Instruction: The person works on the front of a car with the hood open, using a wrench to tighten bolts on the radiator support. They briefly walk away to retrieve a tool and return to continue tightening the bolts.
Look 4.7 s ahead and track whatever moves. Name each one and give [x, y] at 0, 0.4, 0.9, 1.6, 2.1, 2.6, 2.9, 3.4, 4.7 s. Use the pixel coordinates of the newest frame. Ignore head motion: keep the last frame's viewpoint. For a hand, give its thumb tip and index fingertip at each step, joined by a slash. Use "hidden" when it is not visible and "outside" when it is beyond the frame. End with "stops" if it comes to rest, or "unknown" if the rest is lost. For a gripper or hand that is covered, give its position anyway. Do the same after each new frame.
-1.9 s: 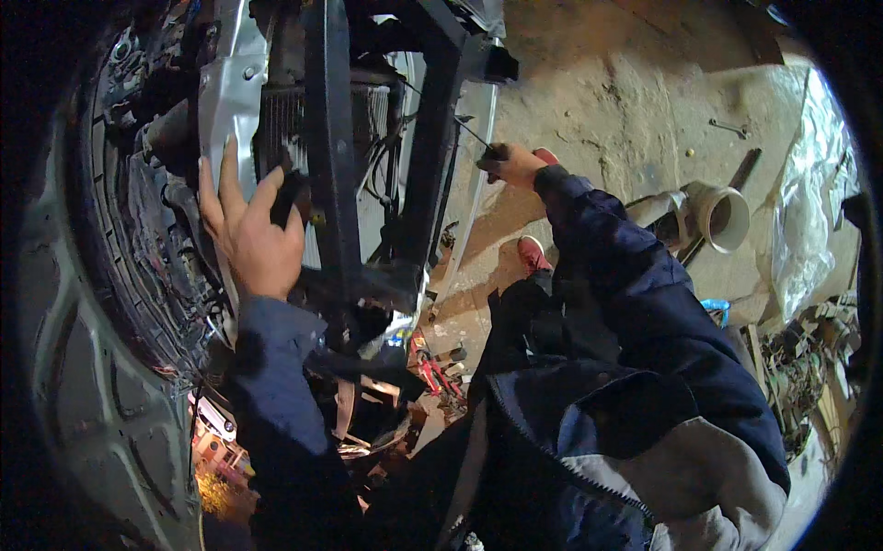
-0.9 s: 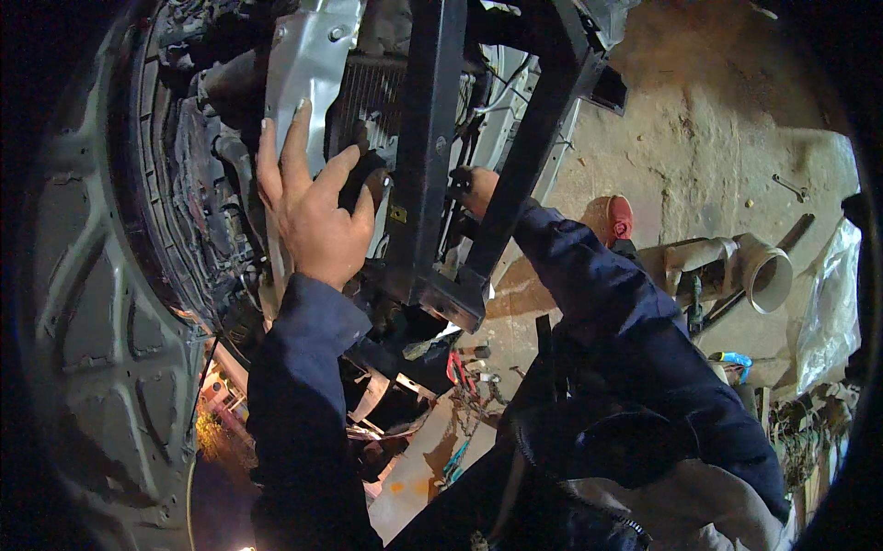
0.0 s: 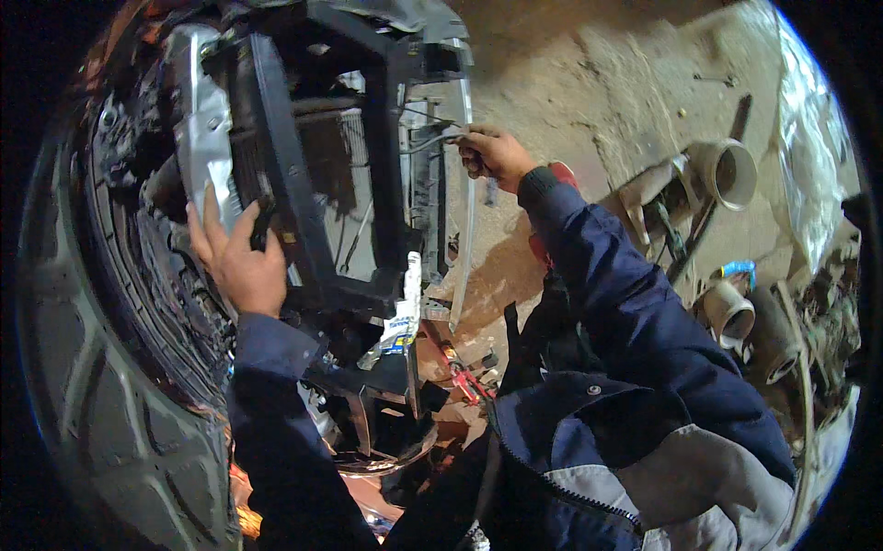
small black bracket: [476, 160] [505, 196] [493, 187] [458, 177] [514, 178] [624, 204] [557, 191] [375, 175] hidden
thin black hose: [433, 139] [430, 155] [433, 195] hidden hidden hidden hidden hidden hidden
left hand: [268, 226]/[259, 208] [260, 223]/[251, 206] [266, 227]/[257, 208] [273, 223]/[231, 193] [262, 227]/[222, 201] [269, 226]/[235, 198] [275, 226]/[240, 196] [273, 231]/[241, 199] [273, 217]/[244, 190]
right hand: [460, 138]/[454, 142] [475, 153]/[452, 147] [489, 193]/[485, 188] [443, 177]/[443, 185] [514, 188]/[510, 184] [618, 205]/[621, 201] [541, 194]/[532, 184] [374, 178]/[362, 167] [399, 128]/[384, 154]

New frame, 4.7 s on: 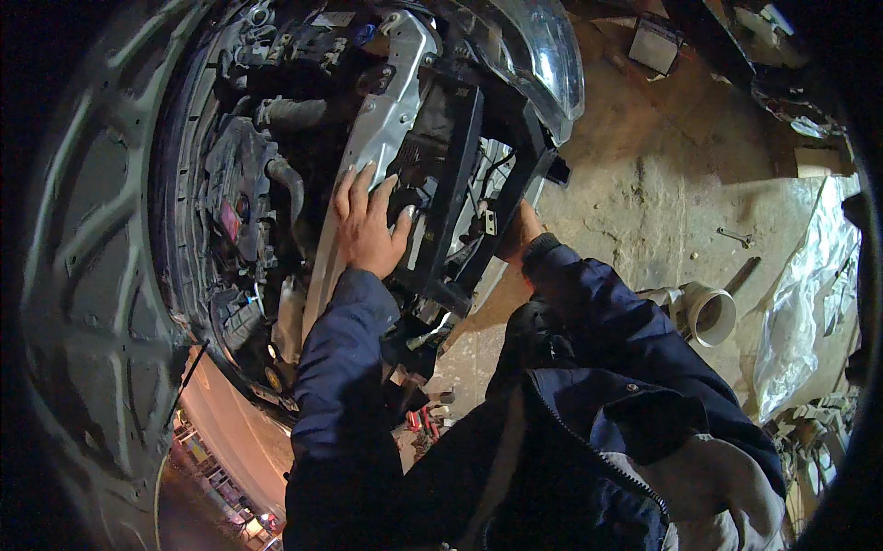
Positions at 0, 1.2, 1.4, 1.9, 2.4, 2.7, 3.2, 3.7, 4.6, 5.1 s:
lit cigarette: [478, 521] [478, 521] [478, 521] [478, 521] outside outside [404, 437] [458, 435] [460, 404] [469, 546]
small black bracket: hidden hidden hidden [658, 302] [641, 336] hidden hidden hidden [625, 350] [633, 346]
left hand: [402, 208]/[394, 177] [464, 367]/[460, 349] [455, 397]/[447, 382] [433, 550]/[452, 541] outside outside [380, 474]/[379, 459] [451, 435]/[454, 430] [443, 443]/[442, 428] outside
right hand: [502, 192]/[484, 204] [571, 228]/[562, 238] [624, 270]/[621, 276] [656, 287]/[649, 289] [636, 339]/[642, 332] [625, 342]/[626, 339] [621, 331]/[619, 323] [622, 348]/[621, 331] [626, 358]/[630, 345] [632, 348]/[634, 342]

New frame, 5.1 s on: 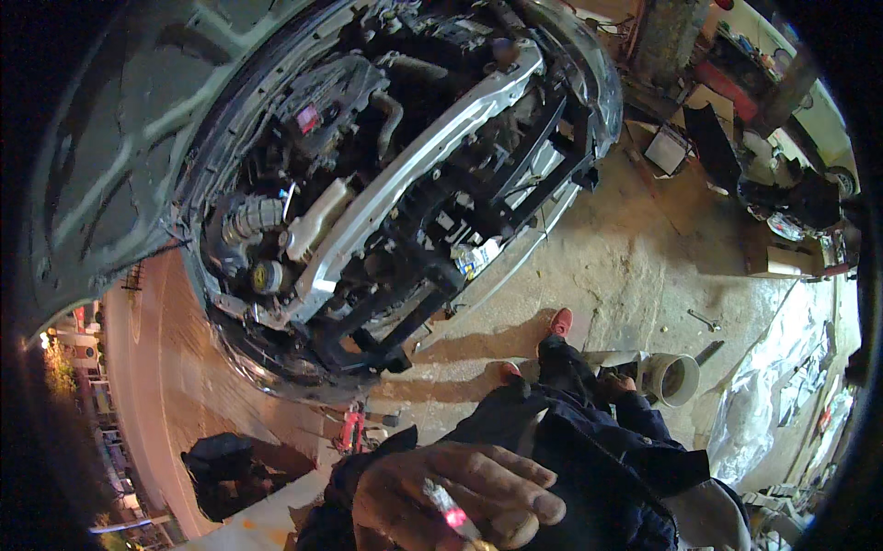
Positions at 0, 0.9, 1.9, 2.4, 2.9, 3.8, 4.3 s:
lit cigarette: [454, 514] [501, 402] stops
small black bracket: [603, 388] [524, 143] [495, 149] [496, 147] [498, 148] [499, 150] [486, 153]
left hand: outside [464, 180]/[466, 168] [462, 137]/[485, 151] [475, 140]/[485, 159] [471, 142]/[489, 159] [468, 138]/[490, 158] [449, 147]/[482, 141]
right hand: [602, 390]/[604, 386] [515, 143]/[514, 136] [499, 156]/[494, 153] [498, 154]/[492, 149] [504, 150]/[503, 148] [505, 154]/[502, 149] [496, 155]/[485, 145]

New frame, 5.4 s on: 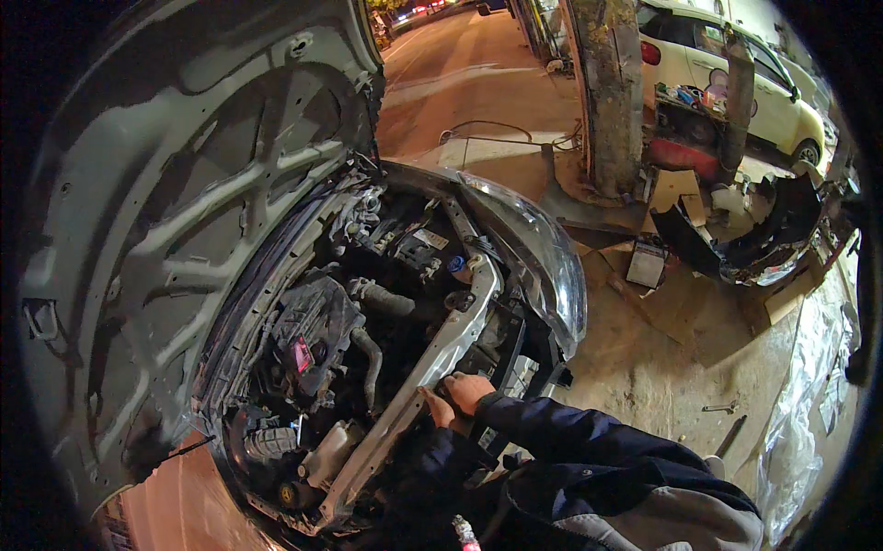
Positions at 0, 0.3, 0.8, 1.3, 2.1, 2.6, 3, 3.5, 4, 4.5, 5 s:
left hand: [421, 386]/[440, 376] [423, 386]/[438, 377] [456, 385]/[444, 380] [330, 393]/[316, 388] [285, 376]/[274, 372] [336, 454]/[317, 445] stops
right hand: [448, 390]/[450, 383] [449, 390]/[449, 382] [456, 387]/[459, 381] [455, 386]/[463, 383] [464, 391]/[469, 388] [460, 386]/[467, 382] stops

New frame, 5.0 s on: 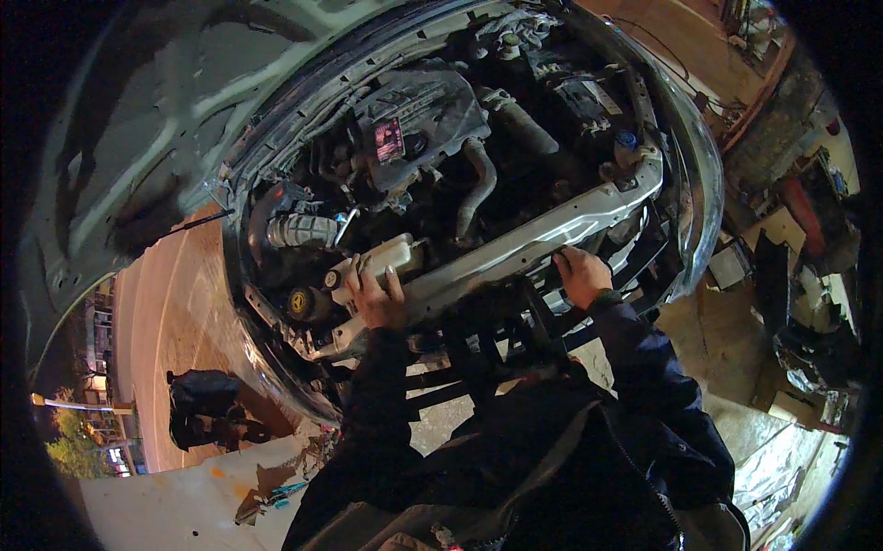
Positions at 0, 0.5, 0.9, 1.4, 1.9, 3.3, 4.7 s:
small black bracket: [557, 259] [559, 257] [583, 274] hidden hidden hidden hidden
left hand: [390, 268]/[370, 256] [386, 267]/[370, 257] [479, 272]/[485, 257] [544, 257]/[556, 252] [543, 256]/[552, 254] [421, 330]/[436, 315] [439, 337]/[441, 309]
right hand: [554, 262]/[563, 258] [553, 256]/[560, 254] [654, 291]/[648, 294] [608, 335]/[600, 336] [609, 355]/[604, 361] [420, 331]/[431, 325] [423, 330]/[430, 325]

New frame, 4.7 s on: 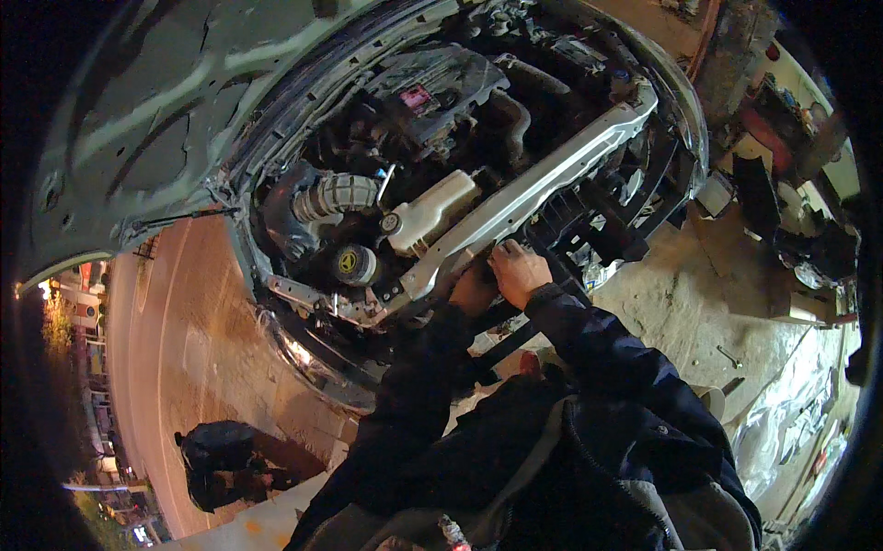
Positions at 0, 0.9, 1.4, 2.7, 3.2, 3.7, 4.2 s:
lit cigarette: [454, 533] [454, 533] [454, 533] [454, 533] [784, 377] [833, 307] hidden
left hand: [502, 280]/[497, 252] [500, 278]/[501, 257] [502, 276]/[497, 249] [652, 239]/[644, 232] unknown
right hand: [495, 263]/[500, 258] [493, 263]/[497, 255] [490, 259]/[498, 255] [642, 451]/[636, 459] [668, 431]/[659, 440] [710, 416]/[703, 414] [771, 444]/[767, 442]

